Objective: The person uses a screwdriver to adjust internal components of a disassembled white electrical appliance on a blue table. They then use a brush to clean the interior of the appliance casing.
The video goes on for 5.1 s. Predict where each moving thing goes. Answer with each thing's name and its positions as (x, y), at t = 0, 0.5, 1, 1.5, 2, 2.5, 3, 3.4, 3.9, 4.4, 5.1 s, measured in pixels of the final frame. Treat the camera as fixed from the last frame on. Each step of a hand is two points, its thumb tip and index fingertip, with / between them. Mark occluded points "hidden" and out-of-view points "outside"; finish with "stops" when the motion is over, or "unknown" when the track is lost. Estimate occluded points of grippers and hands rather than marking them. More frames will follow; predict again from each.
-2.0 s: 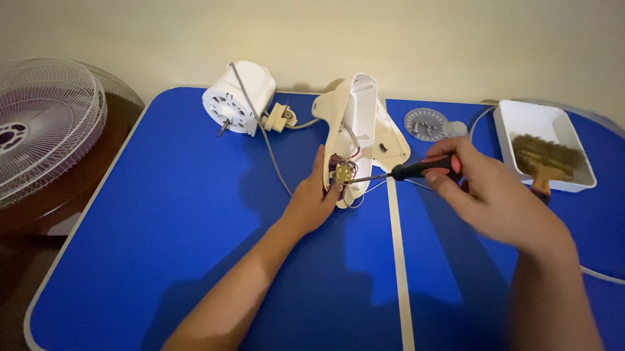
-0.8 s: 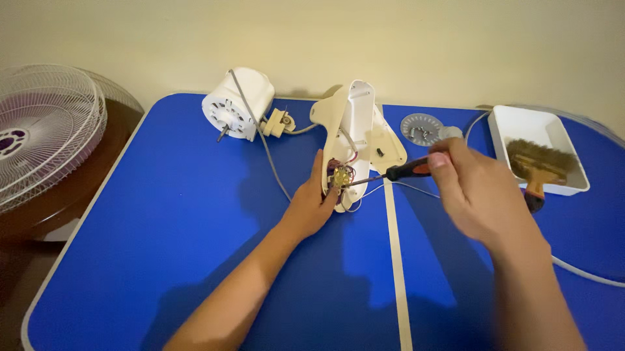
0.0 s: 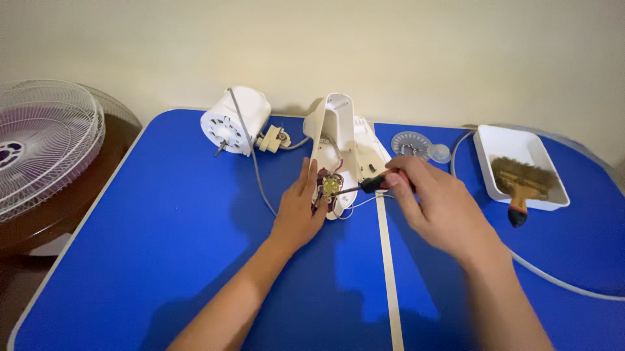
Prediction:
left hand: (323, 200)/(312, 160) (322, 202)/(309, 160) (323, 203)/(310, 161) (323, 202)/(309, 160) (323, 204)/(310, 162) (322, 202)/(309, 162) (322, 201)/(309, 161) (319, 194)/(309, 159) (313, 190)/(311, 158) stops
right hand: (391, 179)/(392, 169) (391, 171)/(389, 143) (379, 182)/(396, 181) (367, 182)/(376, 170) (380, 176)/(386, 165) (390, 171)/(390, 159) (392, 174)/(393, 161) (386, 176)/(406, 187) (380, 178)/(394, 184) (388, 172)/(398, 178) (388, 174)/(383, 152)

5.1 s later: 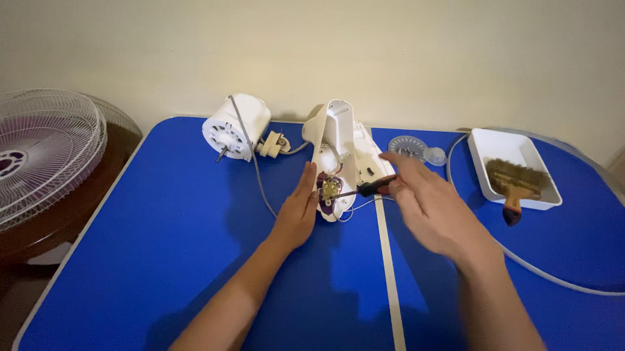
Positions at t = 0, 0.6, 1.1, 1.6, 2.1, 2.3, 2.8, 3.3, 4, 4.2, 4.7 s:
right hand: (388, 174)/(383, 153) (382, 176)/(379, 162) (383, 177)/(392, 175) (379, 190)/(384, 180) (368, 188)/(400, 189) (374, 186)/(392, 174) (374, 196)/(385, 190) (381, 183)/(395, 159) (384, 180)/(404, 193) (387, 177)/(405, 187) (373, 212)/(373, 195)

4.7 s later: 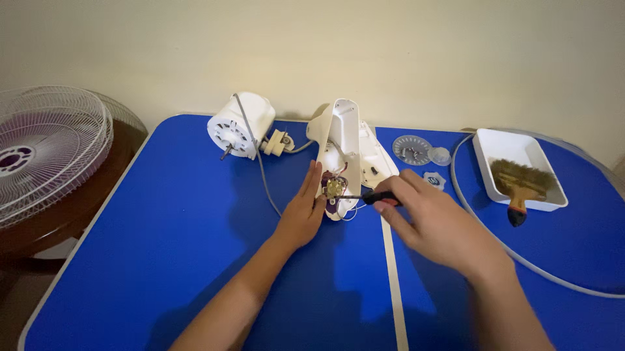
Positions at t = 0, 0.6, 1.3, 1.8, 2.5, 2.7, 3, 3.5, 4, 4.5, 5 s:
black and red screwdriver: (371, 198) (369, 197) (374, 201) (380, 196) (367, 199) (368, 198) (366, 195) (367, 199) (451, 171) (423, 181) (414, 184)
right hand: (377, 212)/(377, 194) (377, 206)/(397, 194) (373, 198)/(398, 200) (394, 208)/(398, 194) (392, 212)/(396, 195) (394, 212)/(396, 196) (380, 201)/(397, 192) (373, 188)/(398, 195) (472, 176)/(460, 179) (433, 197)/(438, 186) (417, 209)/(423, 193)

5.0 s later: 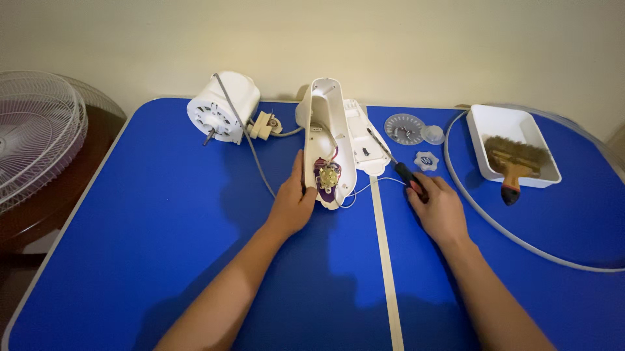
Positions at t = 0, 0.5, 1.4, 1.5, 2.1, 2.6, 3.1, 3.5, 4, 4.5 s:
wooden-handled paintbrush: (515, 164) (515, 164) (515, 164) (515, 164) (518, 139) (359, 197) (375, 177) (376, 169) (368, 151) (372, 217)
left hand: (311, 187)/(297, 150) (311, 190)/(300, 148) (308, 185)/(296, 154) (310, 187)/(296, 154) (314, 180)/(305, 147) (311, 174)/(305, 147) (312, 175)/(304, 148) stops
right hand: (408, 192)/(415, 175) (417, 189)/(421, 171) (497, 164)/(528, 163) (502, 172)/(551, 168) (559, 154)/(548, 164) (399, 174)/(391, 175) (416, 156)/(408, 160) (402, 148)/(399, 151) (398, 147)/(395, 149) (412, 184)/(406, 186)

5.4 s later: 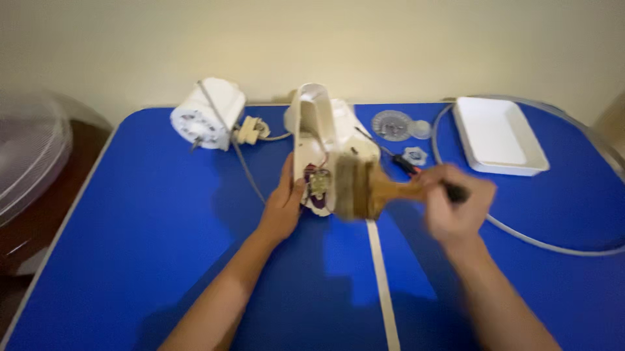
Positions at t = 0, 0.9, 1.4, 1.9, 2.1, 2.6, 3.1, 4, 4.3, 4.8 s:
black and red screwdriver: (396, 159) (396, 159) (396, 159) (396, 159) (396, 159) (396, 159) (386, 141) (389, 157) (383, 185) (351, 207)
wooden-handled paintbrush: (376, 189) (519, 132) (503, 143) stops
white fan base casing with switch: (315, 149) (319, 150) (318, 158) (300, 176) (296, 173) (312, 160) (310, 161) (324, 159) (323, 160) (324, 154)
left hand: (301, 179)/(291, 151) (305, 184)/(290, 155) (305, 195)/(283, 157) (292, 216)/(272, 175) (290, 196)/(270, 161) (294, 167)/(282, 137) (294, 166)/(280, 141) (315, 174)/(302, 140) (316, 167)/(306, 141) (316, 189)/(319, 175)
right hand: (438, 176)/(424, 179) (549, 148)/(542, 151) (493, 161)/(505, 146) (307, 176)/(313, 177) (309, 175)/(310, 175) (375, 141)/(379, 133) (379, 133)/(381, 129) (362, 145)/(365, 147) (349, 159)/(348, 160) (320, 178)/(317, 180)

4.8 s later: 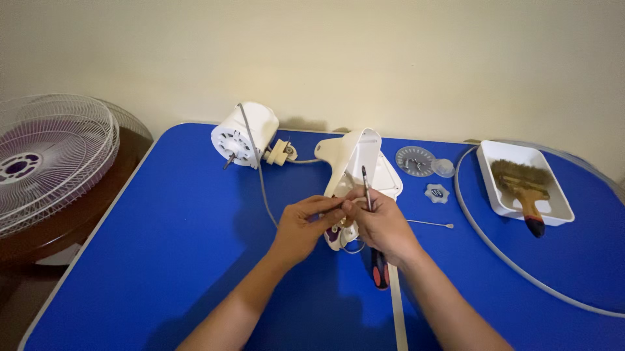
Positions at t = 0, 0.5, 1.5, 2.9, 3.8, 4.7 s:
black and red screwdriver: (374, 234) (384, 249) (376, 235) (359, 224) (361, 231) (353, 224)
left hand: (342, 213)/(345, 200) (330, 202)/(333, 191) (338, 217)/(343, 206) (339, 208)/(342, 205) (336, 204)/(339, 199) (334, 204)/(334, 200)
right hand: (346, 202)/(343, 204) (356, 233)/(345, 233) (357, 234)/(347, 224) (355, 233)/(351, 216) (351, 232)/(352, 216) (353, 236)/(347, 197)

